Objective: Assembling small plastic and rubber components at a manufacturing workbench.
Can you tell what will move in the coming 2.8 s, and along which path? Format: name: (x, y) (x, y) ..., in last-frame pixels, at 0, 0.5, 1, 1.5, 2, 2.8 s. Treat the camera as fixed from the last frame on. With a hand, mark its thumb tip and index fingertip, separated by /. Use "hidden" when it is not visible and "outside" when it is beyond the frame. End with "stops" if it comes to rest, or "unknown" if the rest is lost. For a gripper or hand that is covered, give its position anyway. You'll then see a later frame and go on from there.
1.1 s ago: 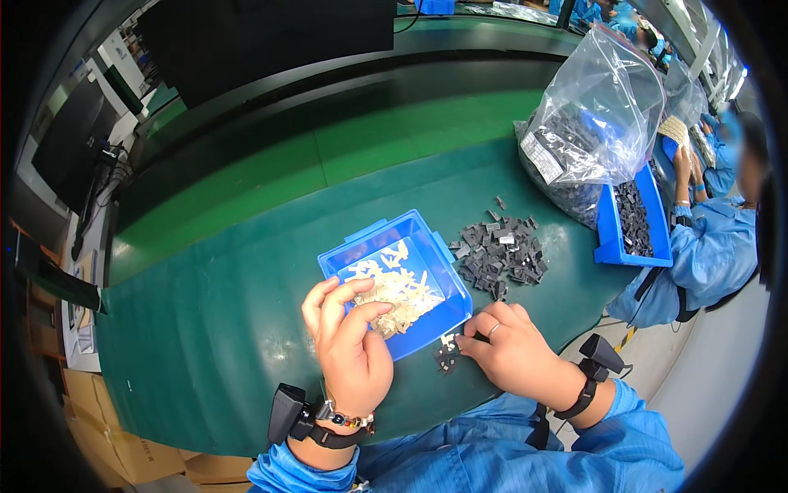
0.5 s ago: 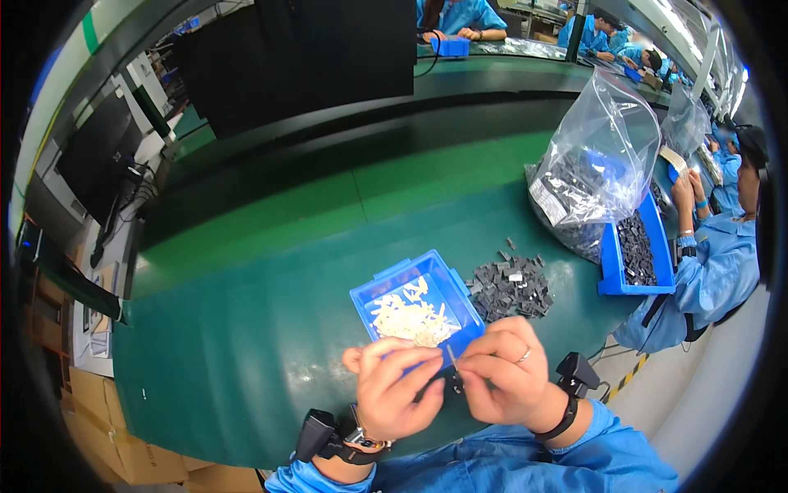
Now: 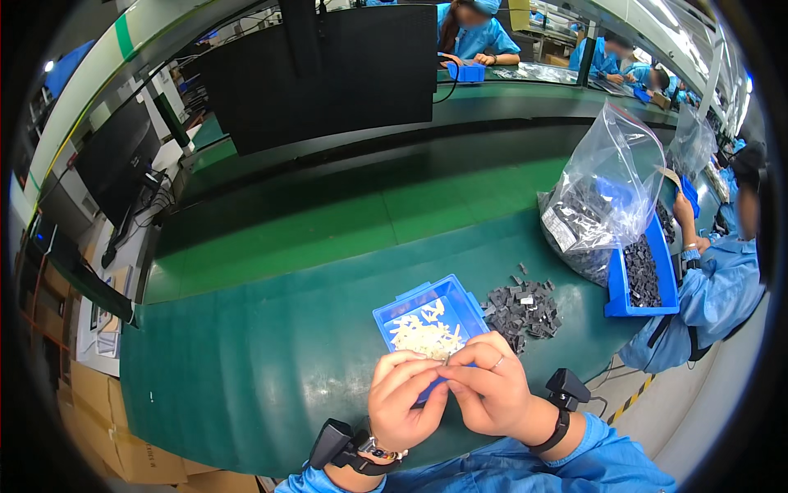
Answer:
small dark gray plastic piece: (445, 362) (438, 363) (431, 366) (439, 366) (441, 364) (463, 349)
left hand: (440, 381)/(441, 371) (435, 369)/(433, 367) (426, 364)/(427, 366) (430, 366)/(432, 364) (435, 371)/(435, 369) (422, 362)/(423, 356)
right hand: (448, 382)/(443, 372) (452, 376)/(445, 369) (471, 354)/(466, 350) (453, 364)/(447, 359) (451, 371)/(447, 366) (473, 360)/(466, 357)

